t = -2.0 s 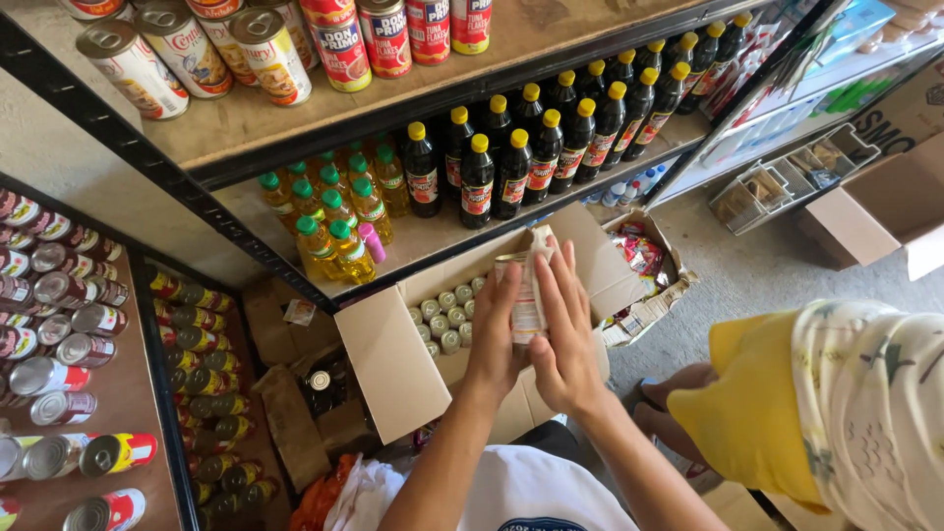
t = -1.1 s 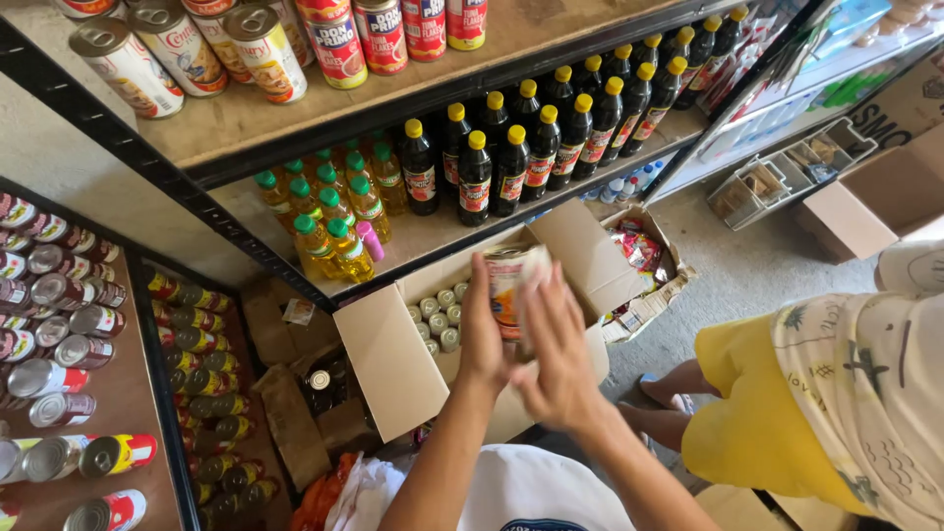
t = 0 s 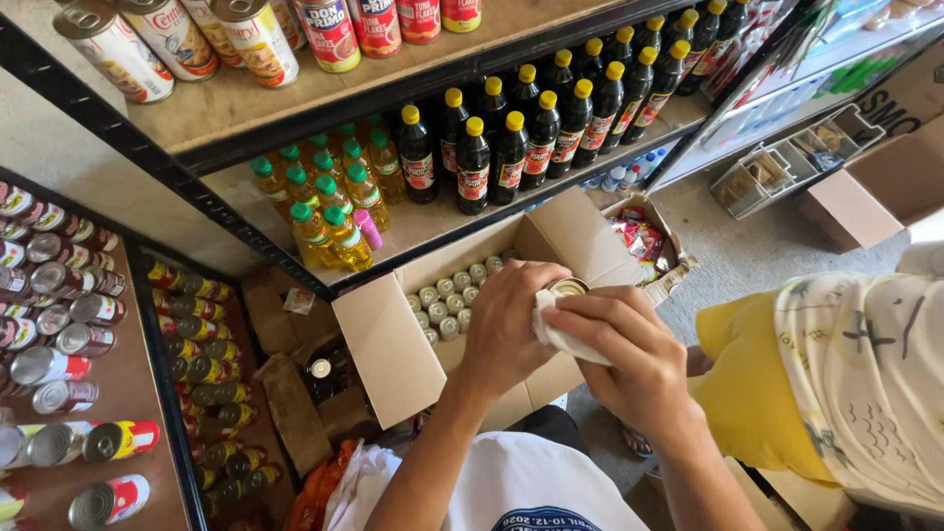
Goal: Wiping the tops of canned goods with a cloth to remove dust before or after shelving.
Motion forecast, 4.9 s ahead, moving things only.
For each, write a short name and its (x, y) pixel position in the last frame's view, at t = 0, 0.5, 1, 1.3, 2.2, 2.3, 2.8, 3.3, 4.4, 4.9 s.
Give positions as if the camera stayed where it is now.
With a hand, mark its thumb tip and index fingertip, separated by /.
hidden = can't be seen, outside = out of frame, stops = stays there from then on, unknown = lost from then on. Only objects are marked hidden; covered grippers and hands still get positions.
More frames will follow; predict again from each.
white and orange Century tuna can: (558, 299) (550, 300) (550, 299) (537, 294) (549, 292) (557, 304) (551, 290) (542, 283) stops
white wiping cloth: (566, 333) (582, 344) (591, 324) (579, 320) (576, 325) (594, 300) (595, 305) (590, 299) (580, 307) (577, 329)
left hand: (569, 310)/(565, 272) (568, 300)/(554, 265) (570, 290)/(559, 264) (555, 286)/(540, 260) (571, 291)/(559, 260) (573, 295)/(566, 266) (576, 289)/(559, 256) (562, 276)/(544, 249) (571, 289)/(550, 258) (569, 292)/(544, 258)
right hand: (567, 321)/(547, 322) (565, 328)/(550, 316) (570, 303)/(566, 299) (555, 302)/(549, 296) (558, 306)/(556, 305) (573, 278)/(572, 275) (573, 289)/(575, 287) (566, 284)/(576, 282) (557, 287)/(558, 283) (547, 316)/(549, 310)

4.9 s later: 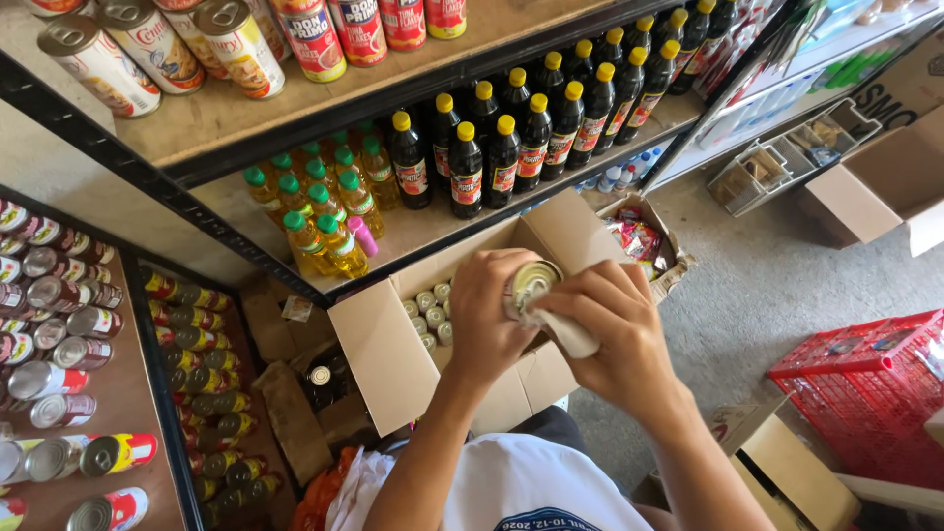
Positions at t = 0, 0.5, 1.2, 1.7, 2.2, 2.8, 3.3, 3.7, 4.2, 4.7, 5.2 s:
white and orange Century tuna can: (528, 291) (536, 297) (515, 265) (545, 268) (537, 273) (534, 263) (536, 262) (528, 262) (536, 261) (522, 252) (517, 261)
white wiping cloth: (565, 330) (583, 311) (590, 276) (590, 282) (575, 270) (571, 291) (572, 290) (563, 287) (549, 278) (531, 284) (543, 286)
left hand: (558, 293)/(533, 259) (565, 297)/(544, 262) (483, 238)/(512, 238) (514, 246)/(544, 251) (511, 252)/(537, 255) (511, 244)/(535, 241) (515, 245)/(531, 239) (505, 245)/(523, 236) (513, 247)/(546, 249) (490, 241)/(520, 238) (489, 246)/(517, 246)
right hand: (535, 317)/(537, 311) (559, 291)/(561, 288) (615, 281)/(588, 255) (607, 274)/(615, 269) (586, 284)/(579, 270) (557, 292)/(553, 288) (570, 291)/(562, 293) (566, 292)/(560, 291) (554, 279)/(547, 284) (536, 286)/(532, 291) (550, 292)/(543, 293)

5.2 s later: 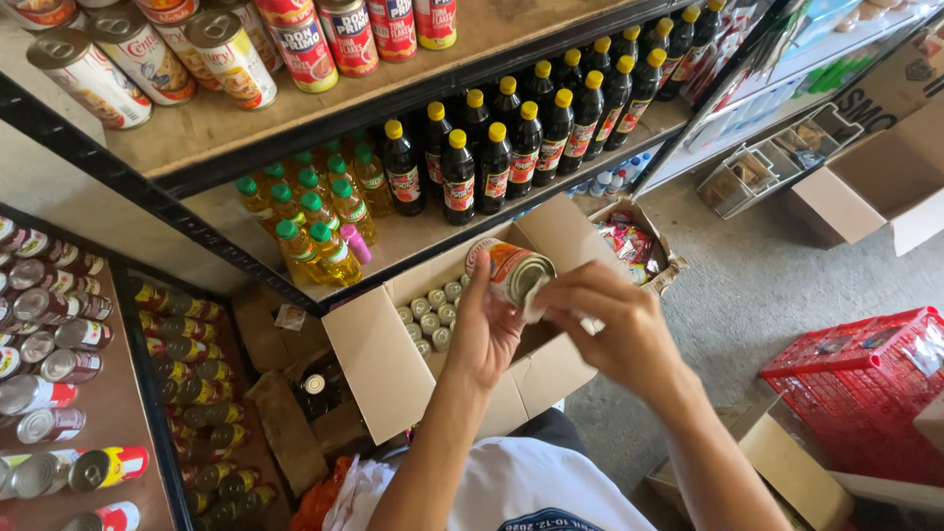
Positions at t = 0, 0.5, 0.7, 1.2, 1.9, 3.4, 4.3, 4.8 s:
white and orange Century tuna can: (510, 273) (520, 271) (517, 274) (516, 274) (523, 296) (468, 338) hidden hidden
white wiping cloth: (535, 301) (550, 283) (547, 289) (535, 304) (562, 310) (478, 367) (568, 163) outside
left hand: (482, 259)/(510, 258) (494, 253)/(521, 253) (491, 257)/(519, 255) (489, 257)/(518, 256) (509, 279)/(524, 281) (479, 347)/(467, 319) (560, 164)/(557, 152) outside
right hand: (543, 306)/(536, 308) (553, 280)/(550, 283) (550, 291)/(545, 294) (542, 304)/(537, 312) (540, 306)/(541, 305) (484, 355)/(480, 362) (564, 167)/(571, 147) outside

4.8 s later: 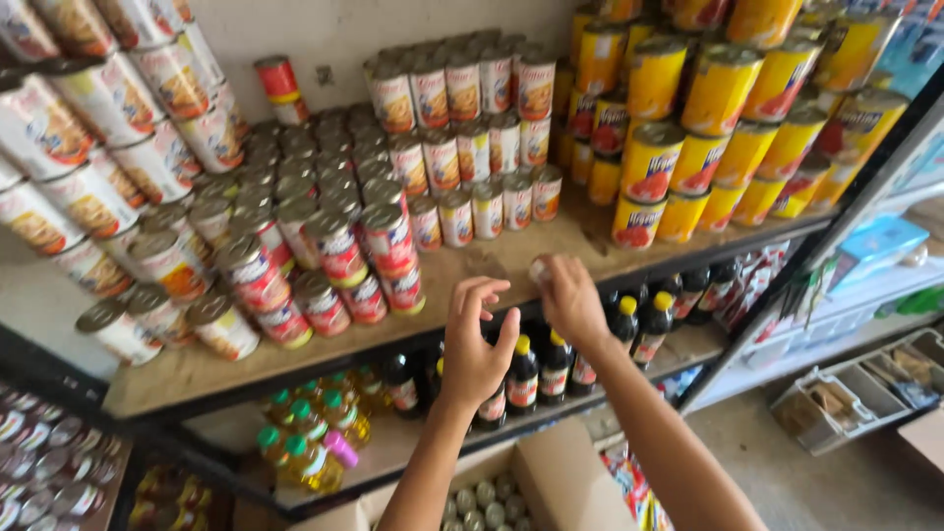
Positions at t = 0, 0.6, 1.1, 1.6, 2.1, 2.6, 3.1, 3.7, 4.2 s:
white wiping cloth: (540, 273) (528, 274) (525, 275) (637, 430) outside outside outside outside outside
white and yellow Century tuna can: (535, 86) (531, 78) (546, 79) (608, 423) outside outside outside outside outside
left hand: (514, 312)/(507, 285) (551, 98)/(501, 68) (565, 105)/(524, 83) (602, 409)/(615, 396) outside outside outside outside outside
right hand: (538, 278)/(537, 266) (531, 281)/(526, 272) (525, 280)/(529, 275) (629, 440)/(628, 413) outside outside outside outside outside

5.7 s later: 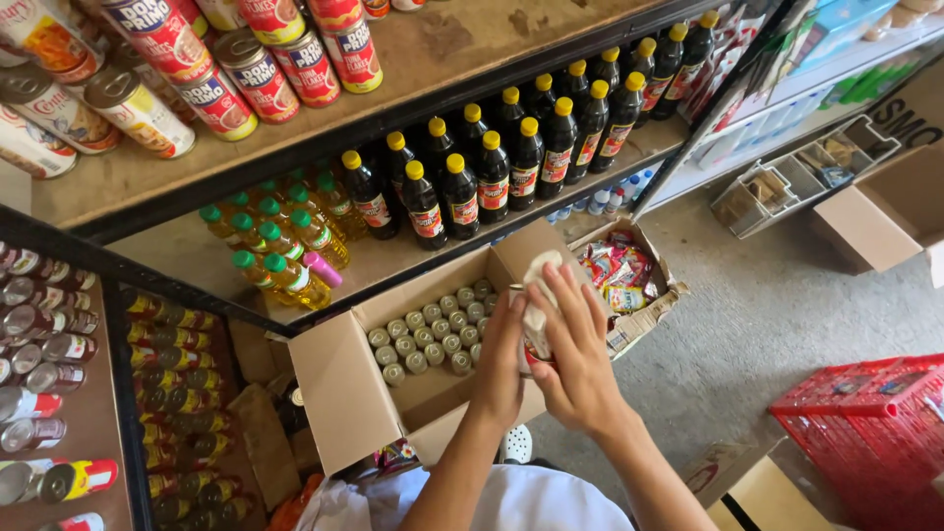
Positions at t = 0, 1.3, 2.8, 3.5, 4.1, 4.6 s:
white wiping cloth: (540, 295) (566, 301) (527, 313) (514, 329) (558, 295) (535, 331)
white and yellow Century tuna can: (529, 324) (550, 333) (523, 292) (513, 294) (544, 323) (537, 307)
left hand: (521, 301)/(541, 291) (542, 307)/(558, 300) (514, 271)/(527, 248) (496, 272)/(505, 269) (534, 293)/(561, 285) (511, 293)/(537, 289)
right hand: (537, 367)/(529, 289) (577, 376)/(558, 293) (530, 379)/(515, 298) (513, 408)/(507, 325) (563, 368)/(551, 283) (543, 418)/(527, 331)

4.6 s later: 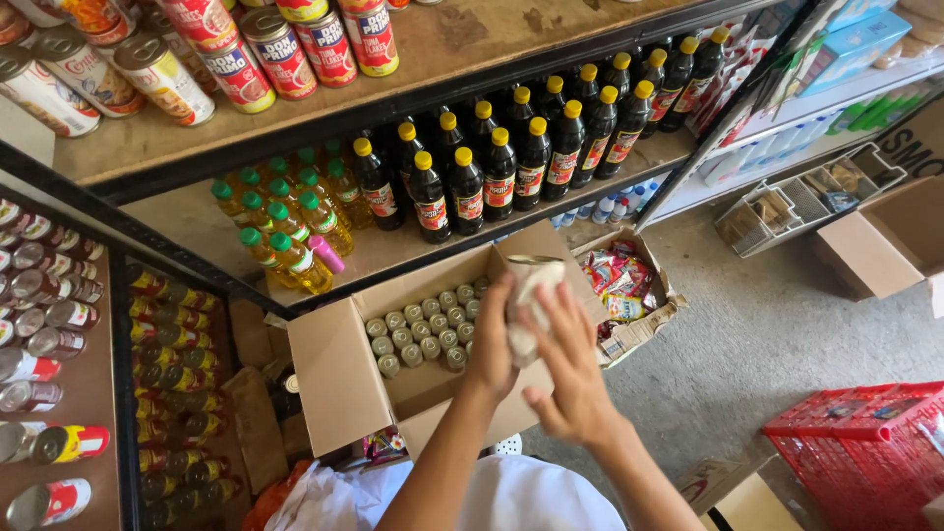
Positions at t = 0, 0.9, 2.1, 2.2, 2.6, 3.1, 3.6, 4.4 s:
white wiping cloth: (528, 313) (517, 330) (527, 312) (546, 289) (557, 277) (530, 293) (522, 318) (525, 316)
left hand: (508, 280)/(533, 278) (506, 276)/(534, 277) (521, 264)/(536, 265) (534, 263)/(557, 273) (537, 267)/(552, 279) (520, 256)/(540, 264) (514, 266)/(519, 274) (525, 256)/(546, 267)
right hand: (531, 395)/(521, 314) (524, 420)/(506, 341) (532, 387)/(518, 317) (550, 357)/(542, 282) (562, 340)/(556, 265) (539, 367)/(523, 285) (532, 390)/(517, 323) (535, 403)/(513, 325)

